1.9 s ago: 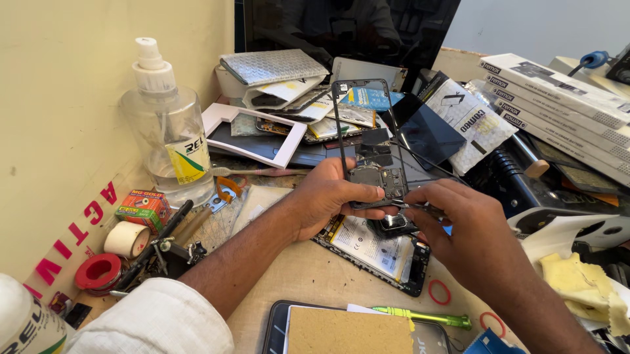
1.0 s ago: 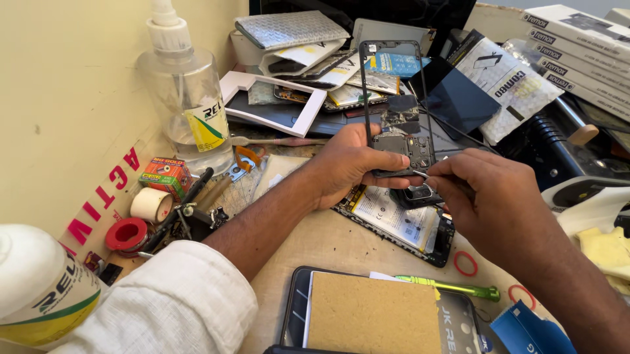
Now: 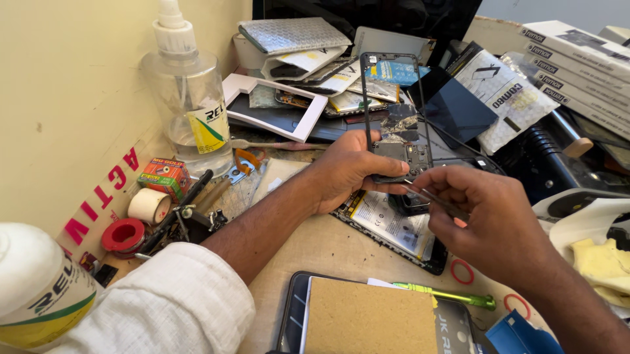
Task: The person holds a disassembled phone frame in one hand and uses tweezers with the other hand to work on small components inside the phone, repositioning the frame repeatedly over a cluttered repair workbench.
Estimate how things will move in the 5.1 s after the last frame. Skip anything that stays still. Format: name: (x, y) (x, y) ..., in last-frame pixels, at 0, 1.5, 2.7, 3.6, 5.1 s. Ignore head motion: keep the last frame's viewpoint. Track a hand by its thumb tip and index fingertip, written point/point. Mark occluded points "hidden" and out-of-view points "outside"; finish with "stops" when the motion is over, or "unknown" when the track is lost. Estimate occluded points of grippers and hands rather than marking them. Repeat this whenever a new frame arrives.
black phone frame: (398, 119) (397, 113) (398, 117) (481, 149) (488, 151)
metal tweezers: (440, 202) (488, 178) (447, 165) (552, 154) (563, 150)
left hand: (406, 164)/(403, 153) (406, 162)/(409, 154) (404, 165)/(410, 157) (404, 116)/(396, 113) unknown
right hand: (431, 214)/(420, 187) (502, 147)/(479, 122) (456, 168)/(444, 168) (513, 159)/(511, 179) (518, 158)/(516, 178)

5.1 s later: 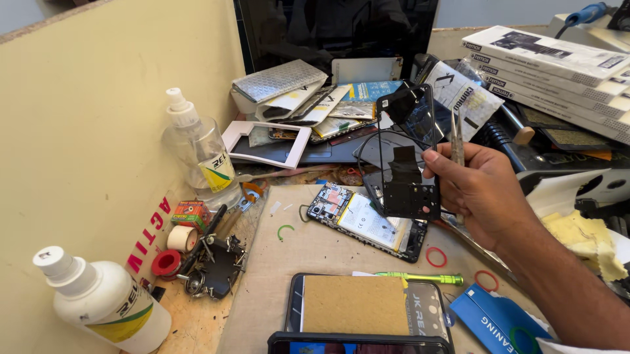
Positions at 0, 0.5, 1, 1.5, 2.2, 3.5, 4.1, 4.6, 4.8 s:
black phone frame: (408, 155) (414, 160) (393, 156) (373, 157) (364, 175) (354, 168) stops
metal tweezers: (457, 146) (453, 148) (434, 148) (408, 165) (401, 184) (406, 188) (398, 191) stops
right hand: (429, 156)/(432, 170) (428, 157)/(427, 166) (417, 164)/(407, 161) (388, 178)/(387, 165) (383, 200)/(375, 182) (386, 204)/(382, 185) (379, 212)/(379, 191) stops

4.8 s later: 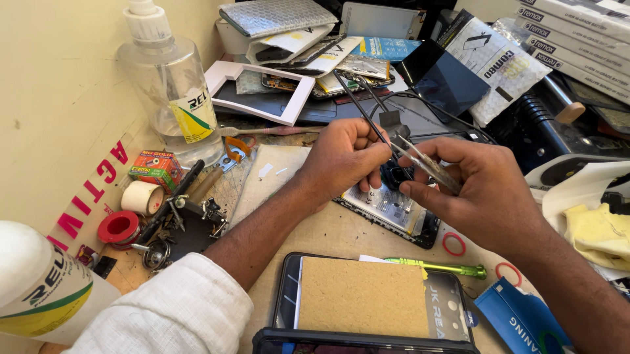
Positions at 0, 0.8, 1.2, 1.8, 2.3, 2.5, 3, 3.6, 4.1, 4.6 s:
black phone frame: (376, 126) (380, 123) (382, 122) (384, 120) (382, 121) (380, 121) (388, 115) (391, 118) stops
left hand: (389, 150)/(388, 148) (388, 148)/(389, 148) (388, 150)/(389, 150) (397, 138)/(390, 154) (391, 142)/(388, 151) (387, 144)/(390, 145) (391, 144)/(399, 142) (390, 146)/(397, 149) stops

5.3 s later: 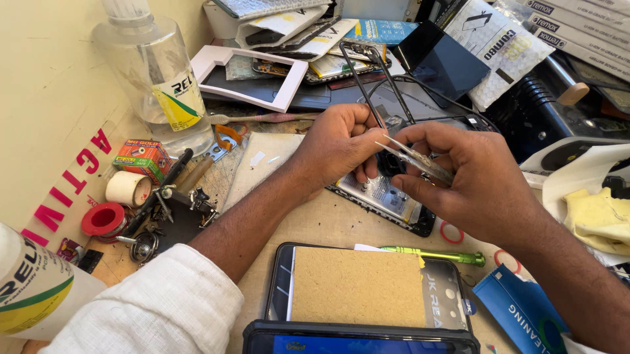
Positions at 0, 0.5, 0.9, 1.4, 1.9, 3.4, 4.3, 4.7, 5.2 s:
black phone frame: (380, 104) (381, 104) (381, 105) (381, 103) (383, 102) (399, 100) (386, 91) (381, 90) (375, 112)
metal tweezers: (418, 161) (418, 161) (419, 160) (420, 159) (421, 158) (461, 123) (440, 141) (442, 141) (430, 138)
left hand: (387, 134)/(385, 139) (387, 134)/(385, 139) (388, 136)/(385, 140) (390, 121)/(384, 143) (390, 124)/(387, 143) (387, 134)/(381, 108) (405, 128)/(383, 87) (403, 125)/(392, 85) (385, 155)/(397, 79)
right hand: (396, 187)/(396, 146) (397, 188)/(397, 150) (397, 188)/(398, 149) (399, 187)/(400, 150) (400, 175)/(402, 152) (436, 134)/(438, 116) (400, 166)/(416, 133) (406, 157)/(414, 134) (416, 150)/(412, 141)

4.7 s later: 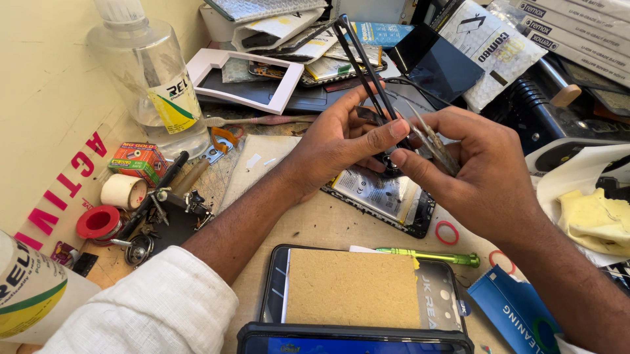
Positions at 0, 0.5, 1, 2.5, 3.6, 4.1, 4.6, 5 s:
black phone frame: (374, 94) (369, 116) (371, 113) (368, 133) (364, 134) stops
metal tweezers: (434, 146) (423, 141) (437, 167) (414, 171) (406, 174) stops
left hand: (395, 130)/(386, 89) (378, 159)/(390, 83) (387, 162)/(389, 91) (386, 172)/(398, 130) (385, 174)/(386, 147) (384, 170)/(385, 149) (385, 167)/(390, 142) (384, 172)/(388, 143)
right hand: (400, 161)/(407, 138) (409, 154)/(405, 145) (427, 176)/(421, 170) (403, 184)/(391, 158) (392, 189)/(388, 162) (390, 183)/(382, 159) (389, 180)/(382, 149) (393, 177)/(382, 156)

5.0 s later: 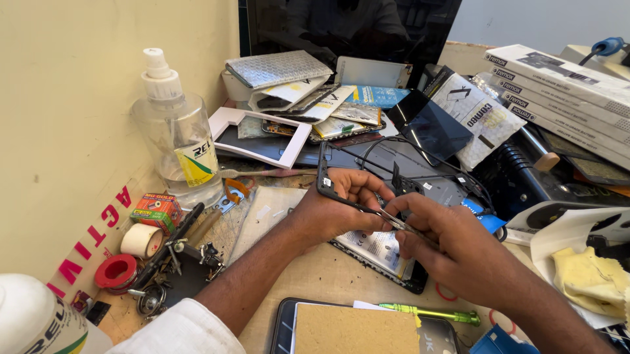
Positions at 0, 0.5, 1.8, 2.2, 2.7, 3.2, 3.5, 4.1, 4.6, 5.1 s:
metal tweezers: (408, 228) (407, 230) (401, 228) (400, 227) (399, 225) (408, 217) (409, 217) (408, 217) (414, 216) (415, 216)
left hand: (387, 229)/(390, 201) (387, 230)/(387, 200) (385, 223)/(383, 203) (383, 221)/(384, 204) (382, 226)/(385, 204) (382, 214)/(388, 194) (381, 209)/(383, 195) (384, 210)/(385, 189) stops
right hand: (396, 236)/(385, 214) (392, 238)/(385, 217) (390, 236)/(385, 210) (388, 235)/(388, 208) (384, 233)/(387, 206) (396, 226)/(398, 204) (401, 225)/(402, 205) (400, 225)/(401, 206) (396, 220)/(404, 204) (396, 220)/(404, 208)

